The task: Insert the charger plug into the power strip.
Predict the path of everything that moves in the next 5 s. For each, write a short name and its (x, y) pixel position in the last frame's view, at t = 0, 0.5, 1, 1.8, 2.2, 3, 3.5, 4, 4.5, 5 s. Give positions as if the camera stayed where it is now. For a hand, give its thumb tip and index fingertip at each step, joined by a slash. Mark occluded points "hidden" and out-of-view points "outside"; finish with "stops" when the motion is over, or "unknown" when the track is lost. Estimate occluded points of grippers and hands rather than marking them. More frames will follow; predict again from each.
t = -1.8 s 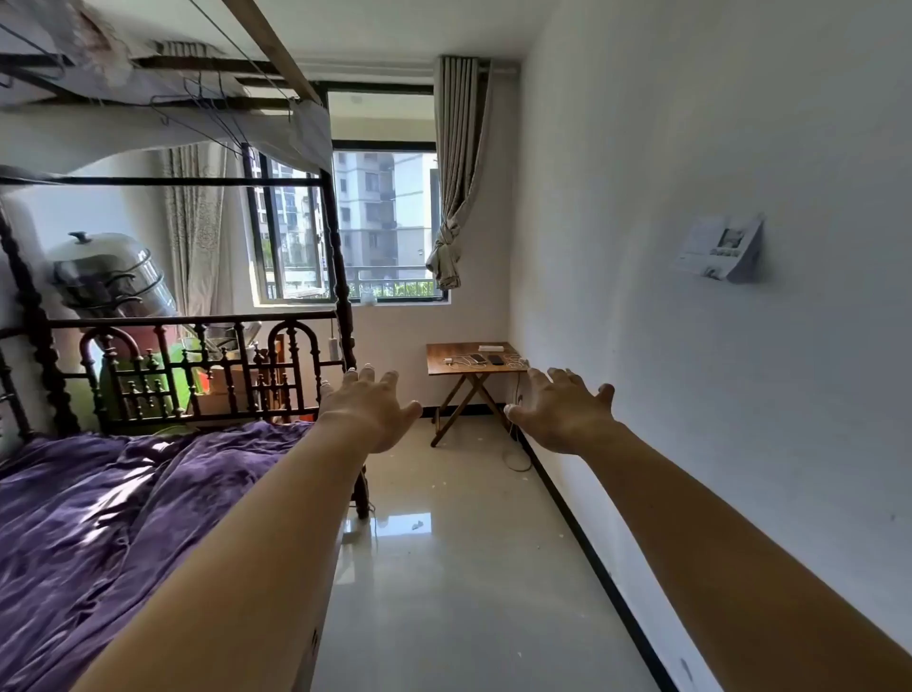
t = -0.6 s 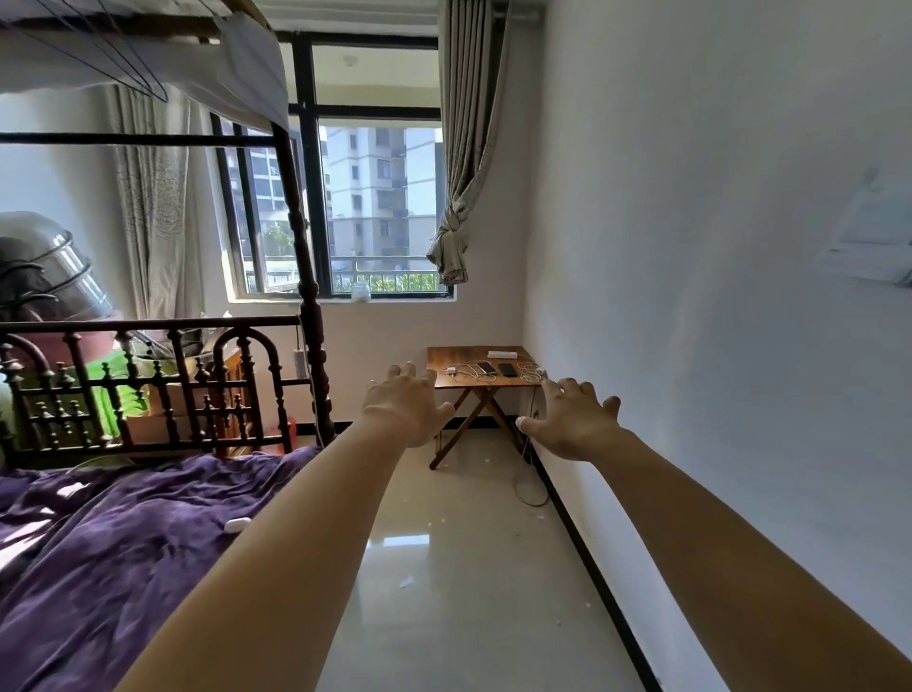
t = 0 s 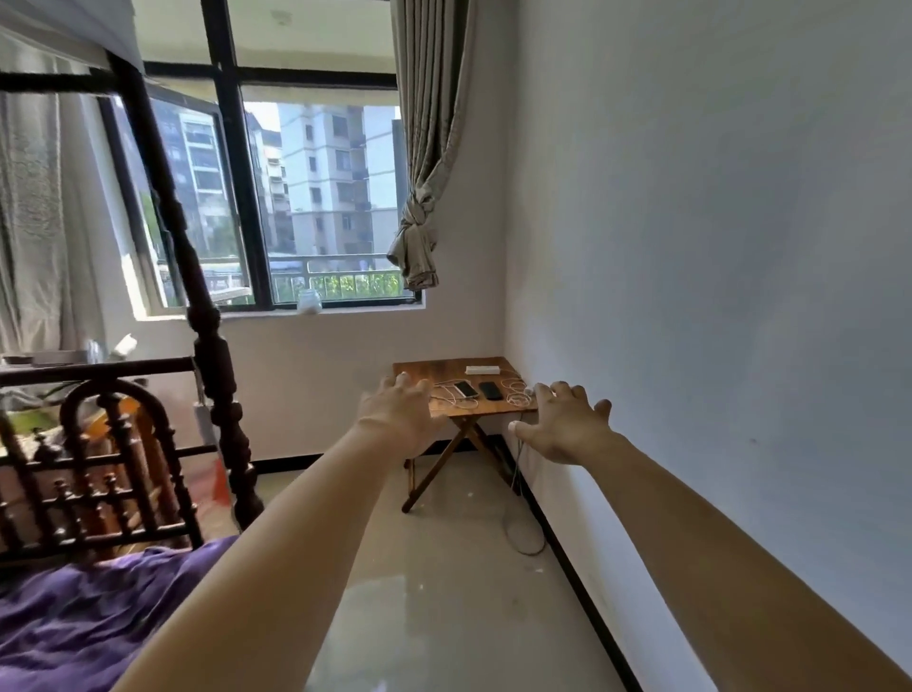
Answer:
white charger plug: hidden (529, 392) (529, 392) (529, 392) (529, 392) (526, 389) (519, 386) (501, 361) (490, 362) (488, 362)
left hand: (449, 412)/(426, 381) (478, 347)/(467, 330) (463, 320)/(455, 311) (477, 317)/(472, 312) (480, 337)/(478, 335) (476, 378)/(479, 374) (475, 384)/(478, 379) (492, 368)/(493, 369) (487, 370)/(483, 365) (487, 371)/(483, 366)
right hand: (510, 419)/(533, 384) (513, 352)/(526, 334) (492, 324)/(502, 311) (497, 324)/(505, 316) (503, 341)/(510, 337) (521, 383)/(529, 384) (516, 382)/(523, 380) (497, 360)/(500, 356) (489, 358)/(493, 361) (484, 359)/(489, 361)

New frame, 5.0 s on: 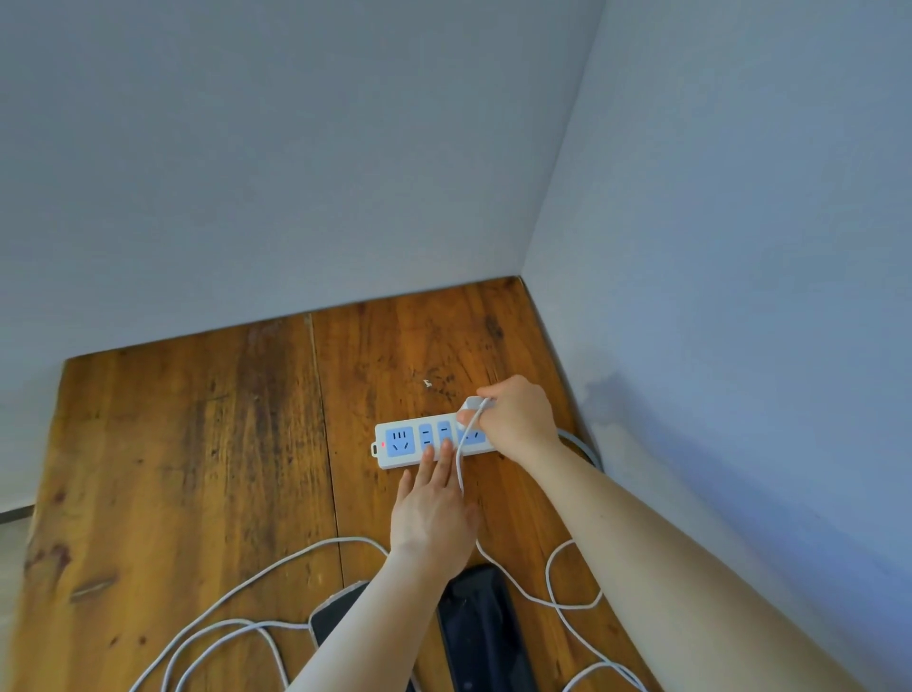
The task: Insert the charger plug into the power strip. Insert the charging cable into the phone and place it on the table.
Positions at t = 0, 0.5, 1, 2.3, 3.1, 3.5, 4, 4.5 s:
white charger plug: (476, 411) (464, 415) (463, 418) (476, 436) stops
thin white charging cable: (567, 599) (567, 599) (567, 599) (567, 599) (601, 669) (605, 670) outside outside
black phone: (484, 635) (484, 635) (484, 635) (484, 635) (486, 643) (485, 632) outside outside
left hand: (472, 491)/(455, 435) (473, 492)/(457, 437) (474, 490)/(454, 434) outside outside/(445, 655) outside/(453, 672) outside outside
right hand: (457, 407)/(478, 388) (454, 415)/(475, 404) (451, 424)/(473, 407) outside outside outside outside outside

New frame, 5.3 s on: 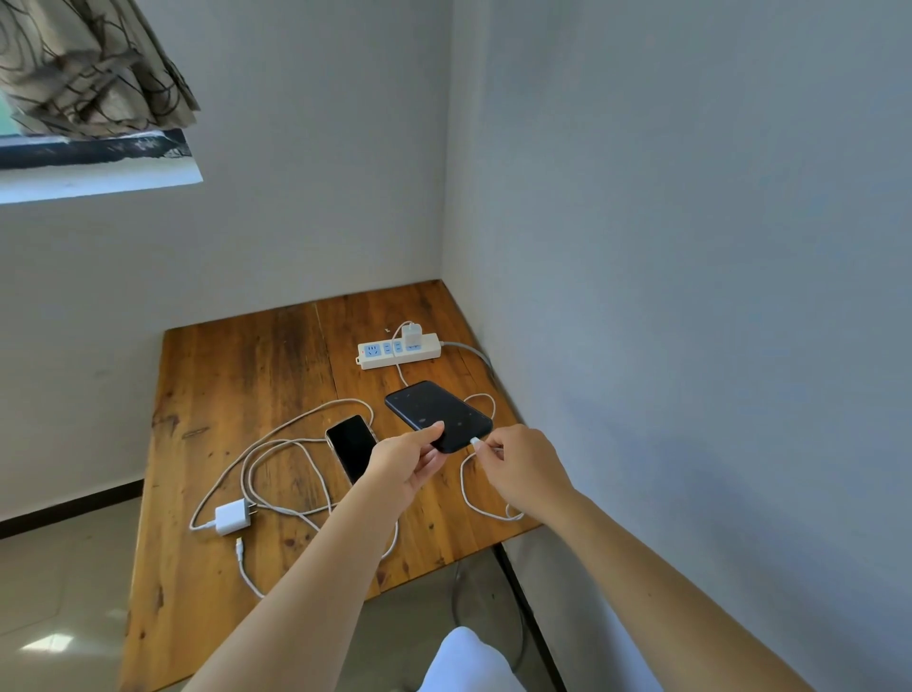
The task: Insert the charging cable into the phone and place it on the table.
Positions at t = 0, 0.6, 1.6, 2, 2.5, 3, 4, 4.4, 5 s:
thin white charging cable: (479, 464) (480, 467) (505, 495) (504, 495) (505, 495) (504, 494) (506, 498) (507, 495) (496, 506)
black phone: (439, 415) (439, 412) (463, 393) (461, 392) (459, 392) (463, 394) (466, 399) (468, 398) (482, 451)
left hand: (447, 428)/(437, 435) (446, 429)/(435, 431) (456, 417)/(457, 414) (455, 411)/(448, 411) (452, 414)/(445, 413) (457, 415)/(450, 412) (458, 422)/(455, 420) (460, 422)/(457, 420) (479, 464)/(481, 463)
right hand: (473, 438)/(480, 466) (472, 439)/(479, 469) (490, 443)/(481, 449) (487, 442)/(480, 444) (485, 445)/(479, 449) (490, 444)/(483, 447) (490, 456)/(485, 456) (492, 454)/(488, 453) (505, 491)/(507, 506)

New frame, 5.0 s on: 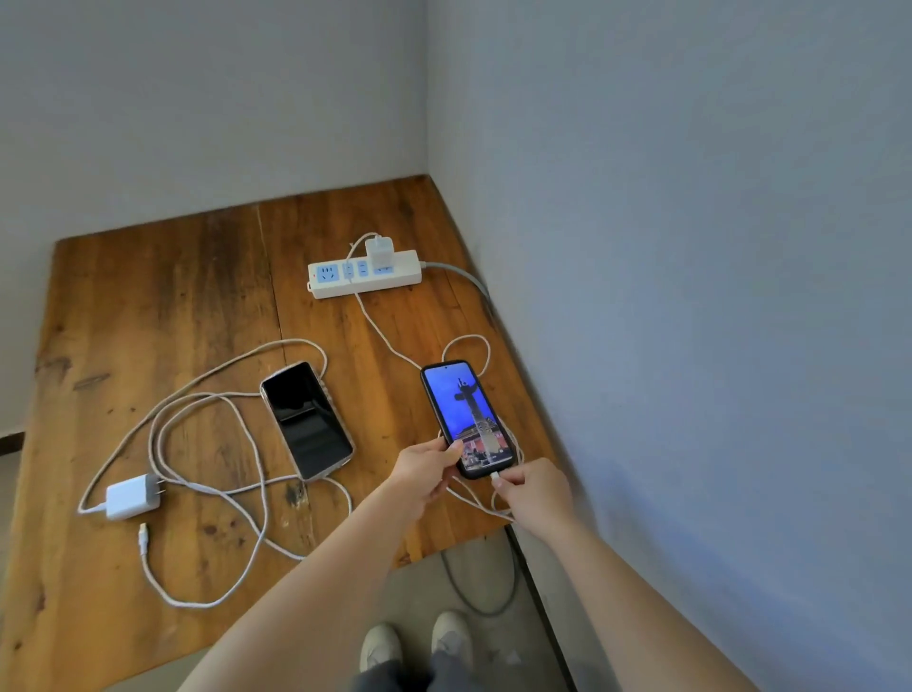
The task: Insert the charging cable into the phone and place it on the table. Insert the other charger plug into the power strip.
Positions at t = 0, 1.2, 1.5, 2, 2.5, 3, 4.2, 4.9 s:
thin white charging cable: (482, 492) (510, 485) stops
white charger plug: (133, 497) (133, 497) (129, 497) (177, 399) (304, 252) (319, 237) (322, 263) (318, 254)
left hand: (460, 439)/(463, 438) (111, 552)/(69, 540) (98, 570)/(73, 525) (175, 494)/(138, 458) (327, 348)/(309, 308) (332, 303)/(327, 271) (330, 312)/(323, 275) (295, 323)/(283, 281)
right hand: (493, 475)/(495, 493) (185, 507)/(194, 494) (119, 512)/(119, 464) (148, 427)/(169, 388) (283, 262)/(293, 234) (301, 224)/(321, 226) (306, 249)/(321, 246) (295, 237)/(320, 209)

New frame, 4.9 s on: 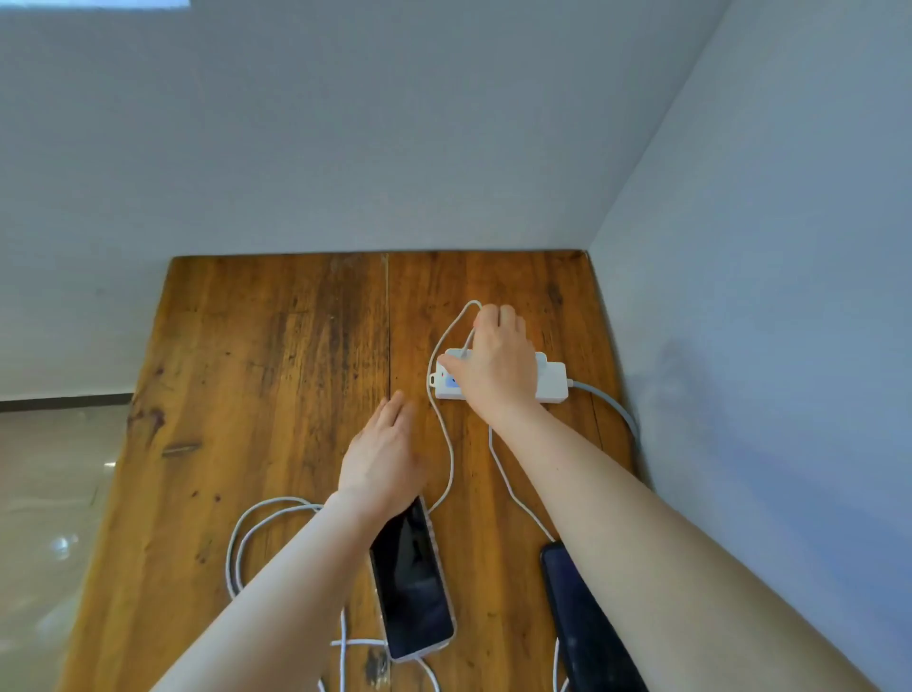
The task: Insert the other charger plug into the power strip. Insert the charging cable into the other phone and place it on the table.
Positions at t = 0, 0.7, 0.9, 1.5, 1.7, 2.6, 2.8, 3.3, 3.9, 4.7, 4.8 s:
thick white charging cable: (278, 528) (278, 528) (278, 528) (323, 623) (303, 617) (308, 624) (377, 689) outside outside outside outside
phone in clear case: (410, 578) (410, 578) (410, 578) (410, 578) (410, 578) (410, 572) (412, 610) outside outside stops
left hand: (415, 449)/(409, 388) outside/(178, 661) outside/(154, 684) outside/(162, 678) outside/(225, 666) (419, 590)/(398, 587) (408, 613)/(394, 610) outside outside outside outside
right hand: (441, 350)/(477, 318) outside/(288, 677) outside outside outside outside outside outside outside outside outside

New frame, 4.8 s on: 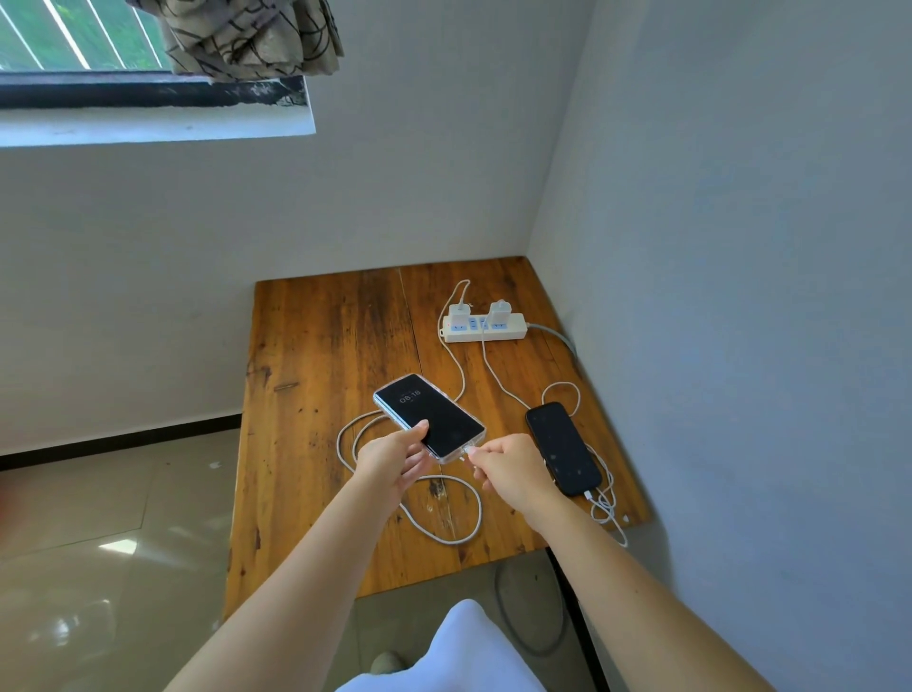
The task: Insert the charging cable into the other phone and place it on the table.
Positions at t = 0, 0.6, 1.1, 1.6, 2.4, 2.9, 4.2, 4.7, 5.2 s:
phone in clear case: (429, 418) (436, 411) stops
left hand: (432, 426)/(420, 433) (425, 428)/(425, 422) (424, 424)/(423, 418) (426, 422)/(424, 416) (424, 419)/(424, 413) (423, 420)/(424, 415) stops

